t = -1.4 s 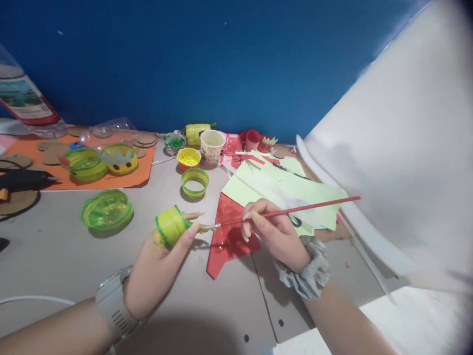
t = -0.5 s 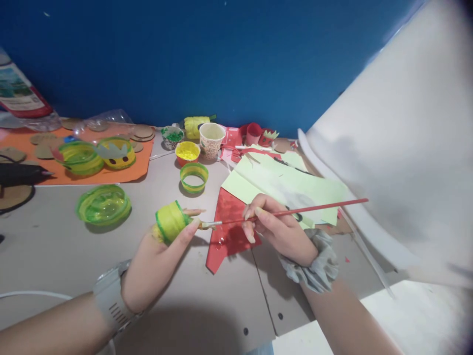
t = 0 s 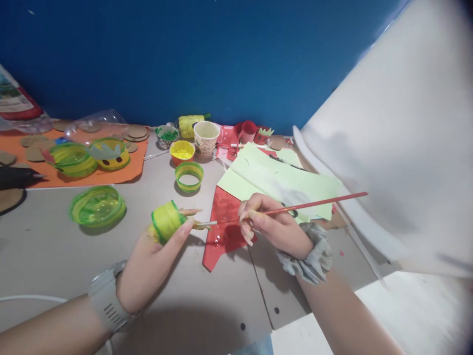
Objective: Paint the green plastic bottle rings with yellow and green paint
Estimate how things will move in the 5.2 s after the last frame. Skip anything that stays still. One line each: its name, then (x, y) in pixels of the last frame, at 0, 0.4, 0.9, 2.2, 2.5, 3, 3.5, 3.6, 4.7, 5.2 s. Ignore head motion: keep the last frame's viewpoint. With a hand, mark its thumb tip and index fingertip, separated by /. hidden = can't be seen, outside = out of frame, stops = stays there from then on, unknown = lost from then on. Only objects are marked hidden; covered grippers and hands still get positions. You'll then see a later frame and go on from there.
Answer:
yellow and green painted bottle ring: (167, 221) (168, 221) (168, 222) (168, 222) (169, 220) (170, 222) (170, 221) (174, 220) (176, 225) (176, 225)
long red paintbrush: (284, 209) (283, 205) (279, 206) (277, 205) (279, 203) (272, 200) (272, 196) (272, 195) (289, 212) (293, 221)
left hand: (193, 219)/(198, 212) (192, 220)/(199, 212) (185, 218)/(197, 214) (193, 221)/(201, 214) (194, 222)/(200, 215) (195, 223)/(200, 215) (188, 224)/(201, 221) (183, 224)/(201, 224) (150, 214)/(196, 205) (163, 233)/(185, 217)
right hand: (251, 215)/(247, 220) (255, 212)/(249, 218) (265, 202)/(251, 218) (257, 202)/(247, 211) (256, 201)/(246, 210) (255, 195)/(245, 209) (266, 186)/(256, 203) (266, 186)/(257, 203) (258, 200)/(252, 207) (260, 208)/(253, 214)

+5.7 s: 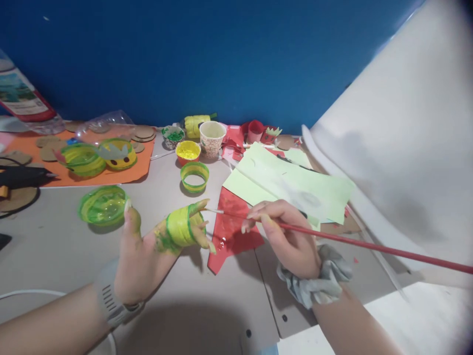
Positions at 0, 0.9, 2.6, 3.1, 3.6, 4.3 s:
yellow and green painted bottle ring: (180, 227) (181, 227) hidden hidden (185, 235) (191, 229)
long red paintbrush: (309, 232) (307, 230) (304, 231) (302, 231) (307, 233) (314, 241)
right hand: (267, 214)/(259, 219) (264, 218)/(258, 220) (277, 218)/(267, 225) (277, 221)/(267, 225) (281, 221)/(272, 228) (290, 227)/(282, 234)

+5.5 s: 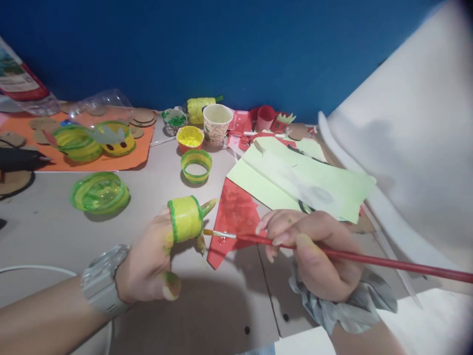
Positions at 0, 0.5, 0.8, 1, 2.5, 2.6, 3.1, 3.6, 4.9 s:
long red paintbrush: (322, 252) (319, 248) (328, 247) (328, 253) (315, 237) (316, 241) (312, 246) (313, 240) (313, 237)
right hand: (297, 242)/(286, 250) (289, 239)/(278, 245) (286, 239)/(277, 244) (281, 239)/(275, 245) (278, 225)/(270, 233) (276, 230)/(267, 237) (279, 236)/(269, 247) (275, 223)/(266, 233) (287, 225)/(273, 236)

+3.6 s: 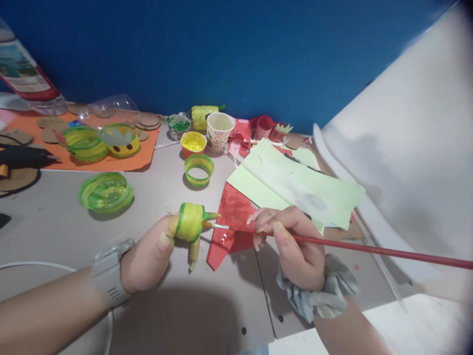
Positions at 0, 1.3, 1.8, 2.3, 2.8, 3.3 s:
yellow and green painted bottle ring: (191, 222) (191, 222) (177, 215) (161, 207) (156, 207) (155, 208)
long red paintbrush: (309, 240) (309, 237) (332, 222) (359, 131) (180, 55) (181, 60)
left hand: (164, 228)/(216, 216) (189, 239)/(209, 252) unknown
right hand: (275, 224)/(267, 233) (286, 225)/(273, 235) (294, 206)/(280, 216) (274, 122)/(249, 152) (151, 84)/(160, 81) (155, 90)/(163, 87)

